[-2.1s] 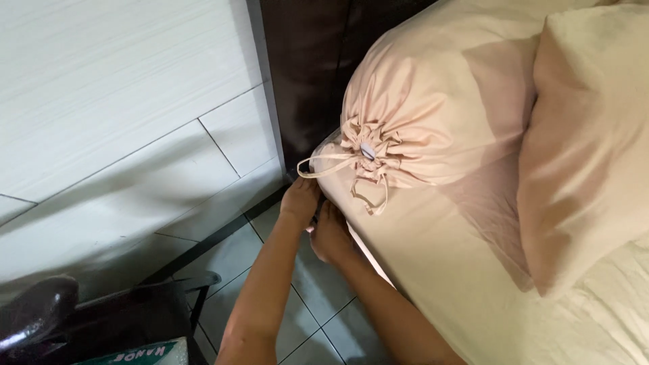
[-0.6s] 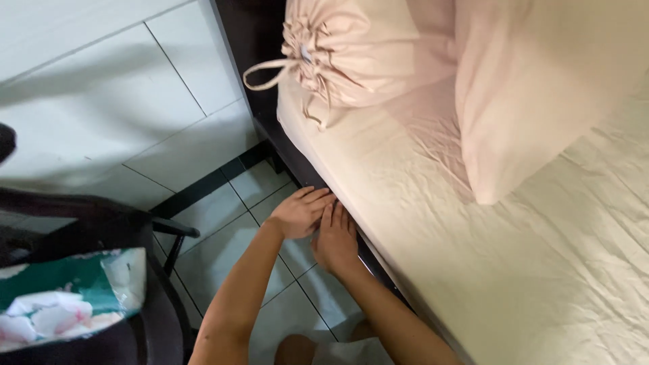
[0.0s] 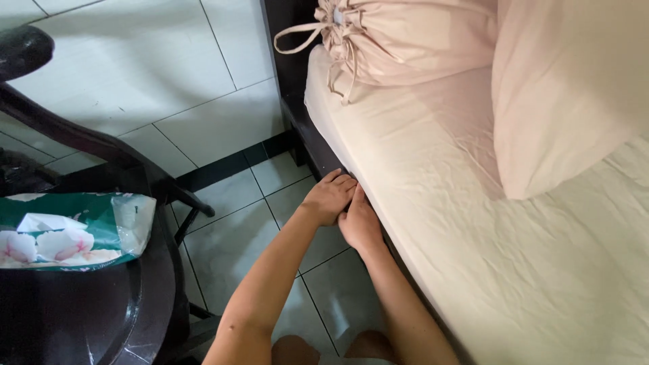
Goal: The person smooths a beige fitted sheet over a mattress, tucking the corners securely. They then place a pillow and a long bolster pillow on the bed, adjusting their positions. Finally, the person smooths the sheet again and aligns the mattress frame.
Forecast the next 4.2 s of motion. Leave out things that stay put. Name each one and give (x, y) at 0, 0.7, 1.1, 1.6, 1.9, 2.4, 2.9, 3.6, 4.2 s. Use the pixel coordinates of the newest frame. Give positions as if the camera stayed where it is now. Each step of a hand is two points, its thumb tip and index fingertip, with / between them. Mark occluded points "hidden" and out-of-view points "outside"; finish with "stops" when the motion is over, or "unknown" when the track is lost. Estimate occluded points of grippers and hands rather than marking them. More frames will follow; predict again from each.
beige fitted sheet: (527, 248) (550, 245) (549, 262) (552, 264) (566, 274) outside stops
peach rectangular pillow: (568, 76) (568, 76) (568, 76) (568, 76) (568, 76) (568, 76) outside outside outside
left hand: (340, 213)/(352, 190) (356, 229)/(366, 211) (349, 230)/(362, 214) (370, 260)/(380, 236) (365, 262)/(384, 238) (368, 218)/(373, 215) (538, 262)/(541, 235) (570, 260)/(578, 239) (606, 239)/(578, 181)
right hand: (345, 217)/(362, 183) (358, 237)/(377, 203) (357, 229)/(374, 202) (372, 267)/(379, 244) (378, 267)/(385, 243) (378, 279)/(373, 251) (574, 256)/(574, 250) (617, 268)/(604, 253) (642, 321)/(644, 326)

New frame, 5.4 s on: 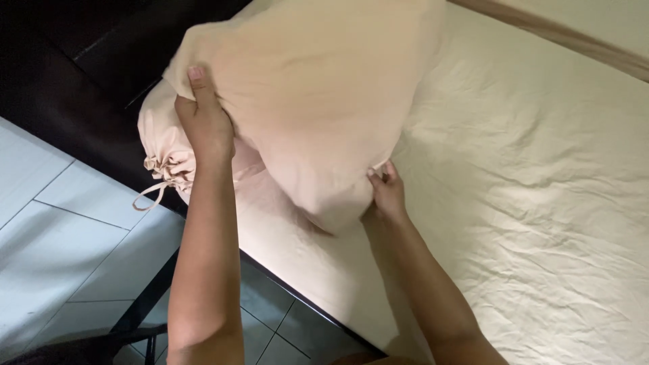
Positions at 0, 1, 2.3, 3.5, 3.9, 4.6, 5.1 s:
beige fitted sheet: (507, 203) (507, 203) (584, 214) (498, 222) (549, 242) (605, 238) (536, 225)
peach rectangular pillow: (319, 86) (298, 94) (295, 89) stops
left hand: (195, 71)/(220, 77) (272, 166)/(255, 133) (420, 262)/(392, 230) (395, 293)/(396, 282) (418, 304)/(412, 298) (457, 331)/(432, 296) (484, 359)/(471, 310)
right hand: (367, 174)/(377, 158) (339, 201)/(360, 180) (440, 276)/(435, 245) (403, 305)/(394, 276) (432, 313)/(436, 312) (494, 318)/(494, 316) (464, 315)/(462, 282)

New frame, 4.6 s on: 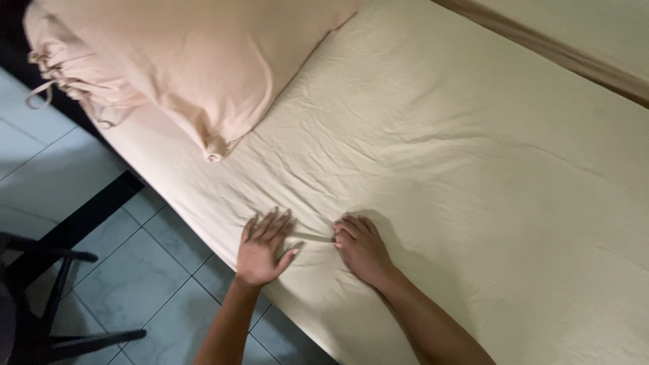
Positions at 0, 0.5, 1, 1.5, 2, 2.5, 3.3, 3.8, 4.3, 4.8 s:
beige fitted sheet: (446, 193) (388, 173) (383, 199) (463, 194) (460, 198) (444, 205) (468, 225) (466, 217) (431, 232) (412, 273)
left hand: (298, 246)/(289, 219) (304, 266)/(310, 231) (298, 265)/(304, 229) (328, 251)/(308, 222) (327, 241)/(322, 230) (349, 284)/(335, 251) (342, 268)/(346, 265) (377, 313)/(361, 280) (359, 336)/(357, 320) (342, 333)/(332, 314)
right hand: (337, 245)/(337, 243) (316, 239)/(322, 214) (326, 224)/(321, 209) (329, 212)/(319, 198) (336, 220)/(338, 219) (353, 263)/(341, 242) (351, 259)/(352, 258) (368, 300)/(359, 276) (356, 316)/(356, 298) (360, 341)/(346, 324)

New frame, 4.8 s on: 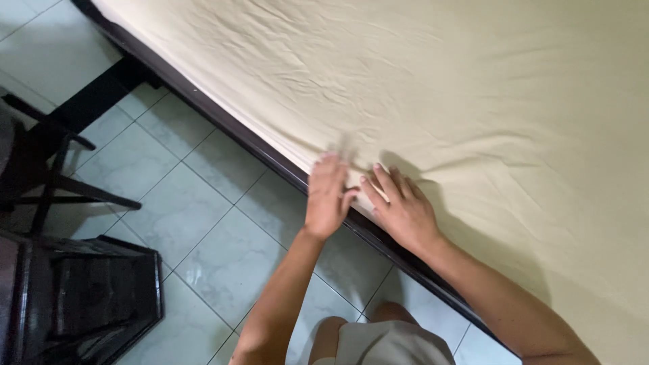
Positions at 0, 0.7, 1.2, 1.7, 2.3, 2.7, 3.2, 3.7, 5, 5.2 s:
beige fitted sheet: (446, 117) (495, 128) (486, 135) (477, 139) (479, 147) (487, 151) (455, 127) (462, 136) (509, 160) (514, 167)
left hand: (362, 187)/(352, 170) (360, 194)/(354, 194) (368, 204)/(358, 201) (364, 213)/(357, 198) (364, 215)/(360, 201) (368, 226)/(360, 206) (294, 183)/(290, 167) (305, 185)/(304, 176) (405, 265)/(415, 244) (403, 258)/(413, 241)
right hand: (378, 206)/(368, 176) (378, 215)/(379, 217) (388, 223)/(394, 218) (372, 243)/(380, 218) (369, 241)/(373, 214) (370, 242)/(375, 210) (319, 222)/(316, 196) (333, 235)/(330, 208) (412, 271)/(423, 247) (416, 273)/(422, 247)

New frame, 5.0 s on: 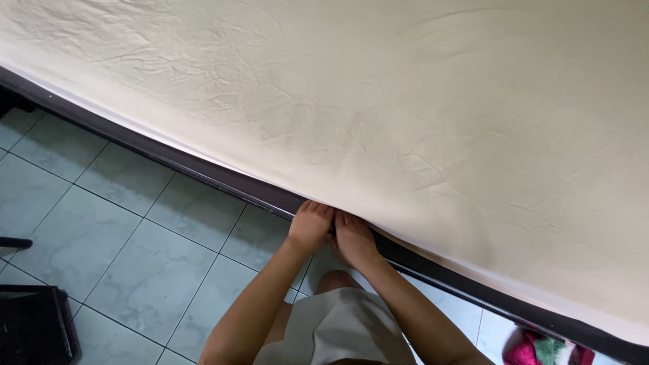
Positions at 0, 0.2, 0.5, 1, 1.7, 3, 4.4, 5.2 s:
beige fitted sheet: (385, 106) (390, 111) (386, 113) (395, 102) (354, 54) (386, 46) (447, 100) (435, 110)
left hand: (328, 232)/(332, 210) (325, 226)/(329, 207) (350, 234)/(359, 223) (367, 248)/(370, 231) (340, 140)/(326, 115) (360, 156)/(343, 129) (388, 250)/(355, 225) (323, 202)/(292, 201)
right hand: (333, 235)/(338, 209) (332, 235)/(335, 209) (362, 250)/(362, 220) (375, 269)/(378, 243) (397, 151)/(406, 132) (373, 135)/(376, 104) (369, 249)/(341, 208) (358, 223)/(357, 223)

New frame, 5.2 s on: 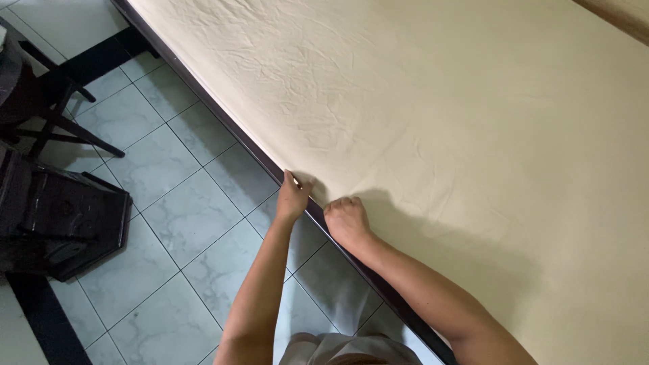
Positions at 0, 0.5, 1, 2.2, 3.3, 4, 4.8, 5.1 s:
beige fitted sheet: (436, 142) (471, 159) (443, 157) (478, 184) (479, 234) (457, 230) (477, 262) (503, 274)
left hand: (312, 180)/(291, 171) (359, 198)/(341, 168) (461, 282)/(462, 235) (468, 288)/(473, 248) (450, 313)/(450, 286) (413, 329)/(405, 308) outside outside
right hand: (334, 210)/(334, 211) (390, 200)/(393, 182) (554, 216)/(582, 209) (480, 281)/(496, 251) (490, 360)/(507, 330) (408, 344)/(417, 322) outside outside

